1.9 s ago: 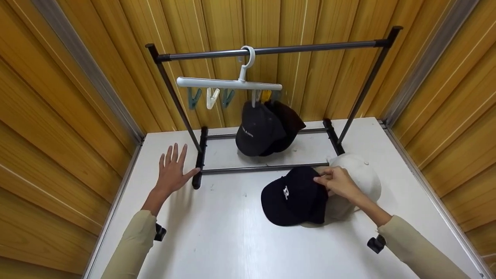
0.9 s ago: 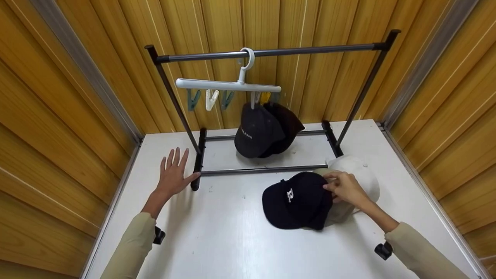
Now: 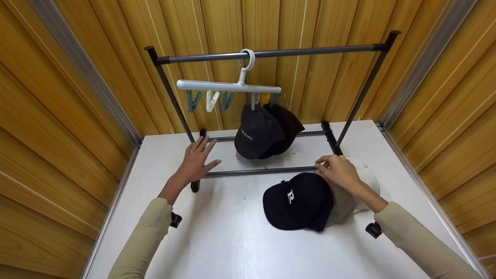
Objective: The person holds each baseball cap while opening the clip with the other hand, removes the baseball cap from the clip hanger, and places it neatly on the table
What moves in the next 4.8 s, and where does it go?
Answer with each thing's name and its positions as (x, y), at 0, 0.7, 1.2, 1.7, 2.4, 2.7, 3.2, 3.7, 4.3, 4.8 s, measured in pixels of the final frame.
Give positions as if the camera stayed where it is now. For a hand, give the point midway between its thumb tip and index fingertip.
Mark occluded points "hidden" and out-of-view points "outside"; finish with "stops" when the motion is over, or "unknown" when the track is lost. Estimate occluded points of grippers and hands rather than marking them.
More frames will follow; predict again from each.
left hand: (222, 153) (248, 101) (253, 95) (257, 91) (262, 93) (262, 95) (261, 96) (260, 95) (260, 95) (255, 97)
right hand: (320, 167) (296, 150) (281, 130) (271, 121) (260, 117) (261, 118) (258, 121) (258, 119) (259, 123) (257, 123)

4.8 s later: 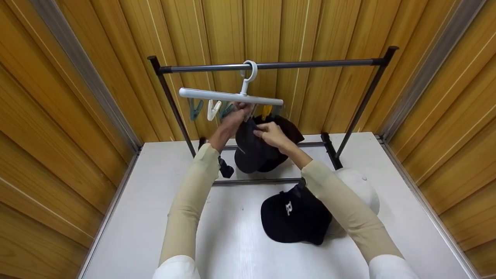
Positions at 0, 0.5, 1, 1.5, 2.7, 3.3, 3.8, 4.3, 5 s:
dark gray cap with white lettering: (251, 147) (254, 162) (258, 169) (273, 177) (273, 193) (266, 195) (265, 202) (270, 207) (273, 216)
left hand: (255, 107) (258, 107) (253, 112) (216, 135) (186, 173) unknown
right hand: (256, 133) (255, 141) (259, 147) (272, 155) (277, 172) (275, 184) (280, 196) (293, 203) (302, 211)

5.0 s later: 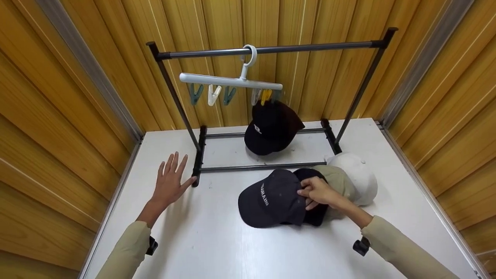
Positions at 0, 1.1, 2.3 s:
left hand: (194, 170) (200, 168) (267, 109)
right hand: (302, 194) (312, 194) (299, 152)

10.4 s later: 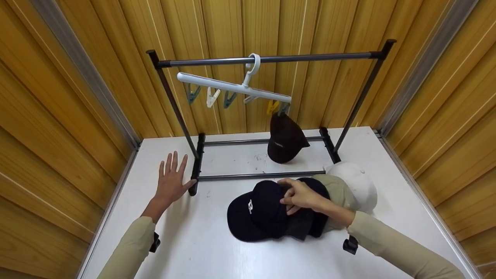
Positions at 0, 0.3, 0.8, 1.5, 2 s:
right hand: (283, 195) (286, 195) (289, 191) (307, 149) (306, 125)

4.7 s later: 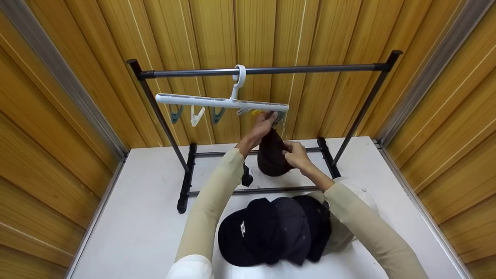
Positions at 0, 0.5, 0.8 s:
brown baseball cap: (275, 153) (279, 158) (281, 162)
left hand: (282, 114) (263, 129) (231, 148)
right hand: (285, 151) (291, 147) (295, 146)

